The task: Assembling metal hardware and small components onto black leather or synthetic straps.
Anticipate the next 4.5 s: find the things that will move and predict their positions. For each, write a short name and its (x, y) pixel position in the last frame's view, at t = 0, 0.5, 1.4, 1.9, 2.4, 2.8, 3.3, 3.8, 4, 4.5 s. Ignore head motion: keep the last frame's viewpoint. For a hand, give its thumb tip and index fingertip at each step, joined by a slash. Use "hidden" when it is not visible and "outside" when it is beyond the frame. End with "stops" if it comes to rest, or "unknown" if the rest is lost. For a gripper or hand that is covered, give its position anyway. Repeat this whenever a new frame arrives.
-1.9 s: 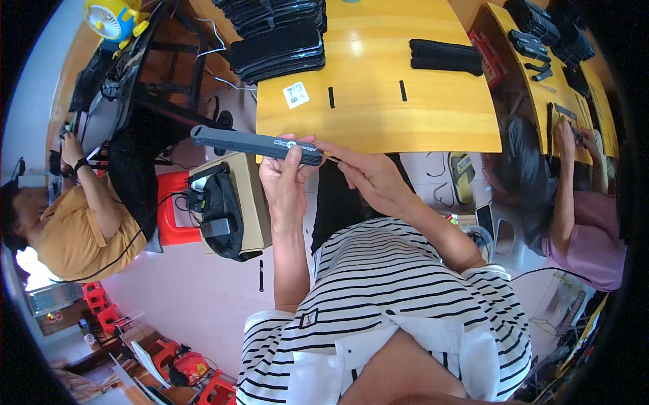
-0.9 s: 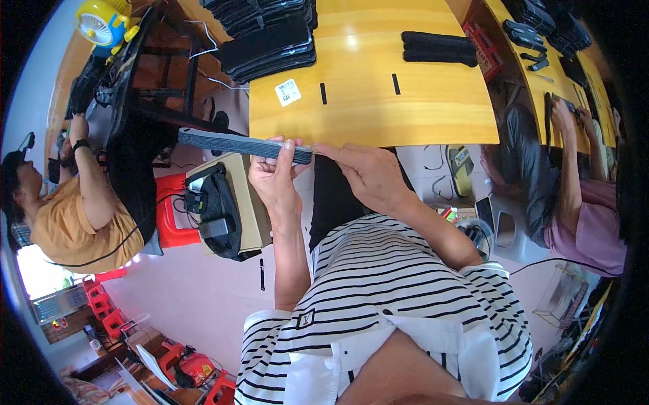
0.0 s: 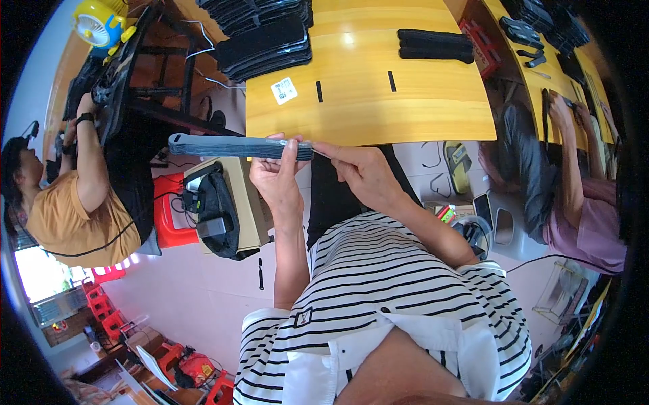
stack of black straps: (241, 147) (253, 175) (263, 143) (295, 137) (327, 140) (323, 142) (335, 137) (360, 133) (394, 159) (370, 149)
yellow-handled pick tool: (322, 154) (329, 155) (340, 155) (348, 167) (382, 179) (370, 164) (388, 168) (410, 116) (418, 97) (411, 126)
left hand: (292, 142)/(281, 135) (309, 148)/(295, 139) (300, 147)/(303, 138) (312, 146)/(324, 145) (328, 145)/(345, 147) (346, 160)/(351, 146) (353, 165)/(360, 150) (373, 184)/(381, 165) (388, 211)/(398, 190) (385, 160)/(389, 155)
right hand: (339, 158)/(316, 141) (334, 162)/(321, 142) (343, 154)/(325, 140) (357, 165)/(334, 154) (366, 169)/(347, 156) (373, 163)/(356, 156) (366, 171)/(356, 159) (379, 148)/(377, 143) (400, 104)/(397, 104) (396, 109)/(391, 110)

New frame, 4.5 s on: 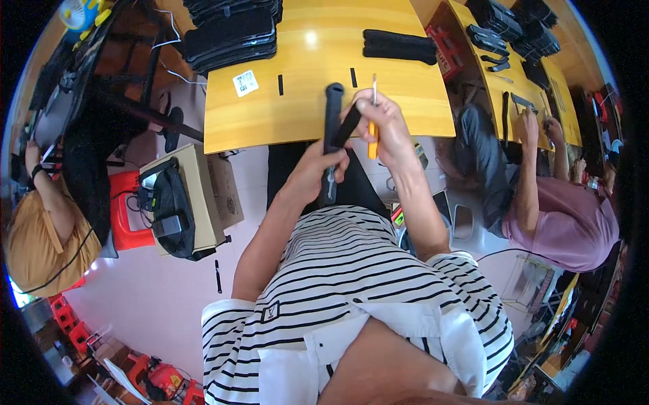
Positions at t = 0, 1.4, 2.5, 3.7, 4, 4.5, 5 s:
stack of black straps: (331, 142) (228, 123) (228, 123) (228, 123) (228, 123) (228, 123) (224, 130)
black strap with white logo: (347, 127) (364, 150) (319, 72) stops
yellow-handled pick tool: (373, 119) (386, 152) (372, 66) (367, 66) (365, 67) (368, 67) (376, 73)
left hand: (345, 153)/(349, 149) (341, 146)/(347, 131) (281, 76)/(280, 80) (280, 79)/(274, 81) (280, 78)/(273, 80) (276, 78)/(268, 74) (250, 84)/(242, 82)
right hand: (359, 103)/(354, 104) (369, 158)/(364, 155) (356, 72)/(358, 71) (356, 71)/(357, 71) (358, 70)/(356, 70) (357, 73)/(357, 72) (368, 77)/(365, 78)

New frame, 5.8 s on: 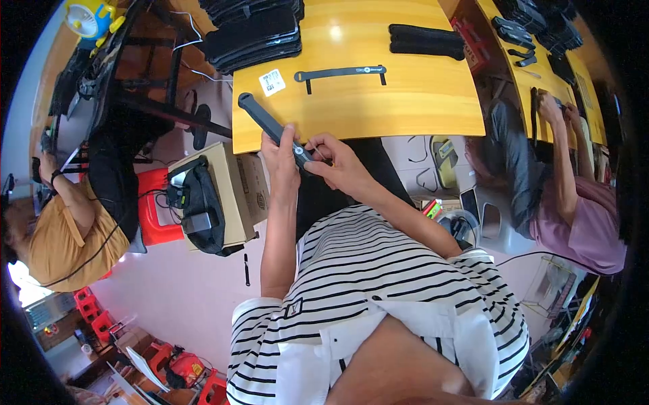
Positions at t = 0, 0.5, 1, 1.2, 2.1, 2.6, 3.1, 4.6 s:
stack of black straps: (276, 132) (243, 136) (228, 140) (225, 140) (272, 207) (242, 188) (241, 168) (288, 132)
yellow-handled pick tool: (316, 154) (349, 157) (314, 153) (314, 152) hidden hidden (330, 144) hidden
left hand: (290, 124)/(288, 127) (269, 133)/(274, 128) (269, 136)/(264, 129) (272, 136)/(264, 128) (306, 154)/(292, 141) (297, 154)/(282, 140) (294, 149)/(288, 136) (318, 158)/(317, 138)
right hand: (311, 163)/(310, 150) (336, 134)/(316, 131) (321, 155)/(305, 129) (322, 156)/(304, 131) (326, 153)/(311, 127) (328, 149)/(314, 126) (332, 148)/(318, 131) (346, 164)/(326, 147)

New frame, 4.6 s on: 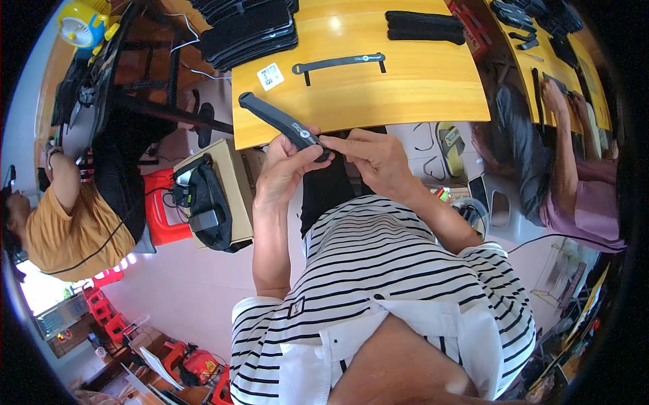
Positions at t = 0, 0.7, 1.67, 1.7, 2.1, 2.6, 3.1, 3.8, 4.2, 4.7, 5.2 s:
stack of black straps: (285, 124) (315, 131) (334, 126) (328, 117) (364, 154) (256, 132) (262, 112) (257, 109) stops
black strap with white logo: hidden hidden (363, 135) (363, 134) (414, 91) (444, 93) (415, 129) (372, 120) (354, 115) (341, 68) (340, 69)
yellow-handled pick tool: hidden (382, 160) (384, 125) (385, 125) (446, 83) (495, 105) (462, 127) (427, 106) (425, 103) (405, 61) (401, 62)
left hand: (318, 149)/(316, 129) (347, 169)/(346, 142) (362, 145)/(366, 125) (358, 135)/(360, 117) (366, 177)/(369, 170) (256, 124)/(262, 127) (263, 103)/(244, 99) (372, 122)/(371, 128) (313, 129)/(315, 123) (297, 76)/(297, 75) (298, 74)/(296, 75)
right hand: (347, 154)/(325, 137) (362, 175)/(352, 149) (367, 115)/(362, 120) (367, 122)/(361, 126) (444, 45)/(439, 43) (497, 63)/(493, 56) (455, 99)/(449, 83) (406, 103)/(406, 101) (406, 100)/(407, 103) (387, 65)/(390, 69) (387, 65)/(388, 68)

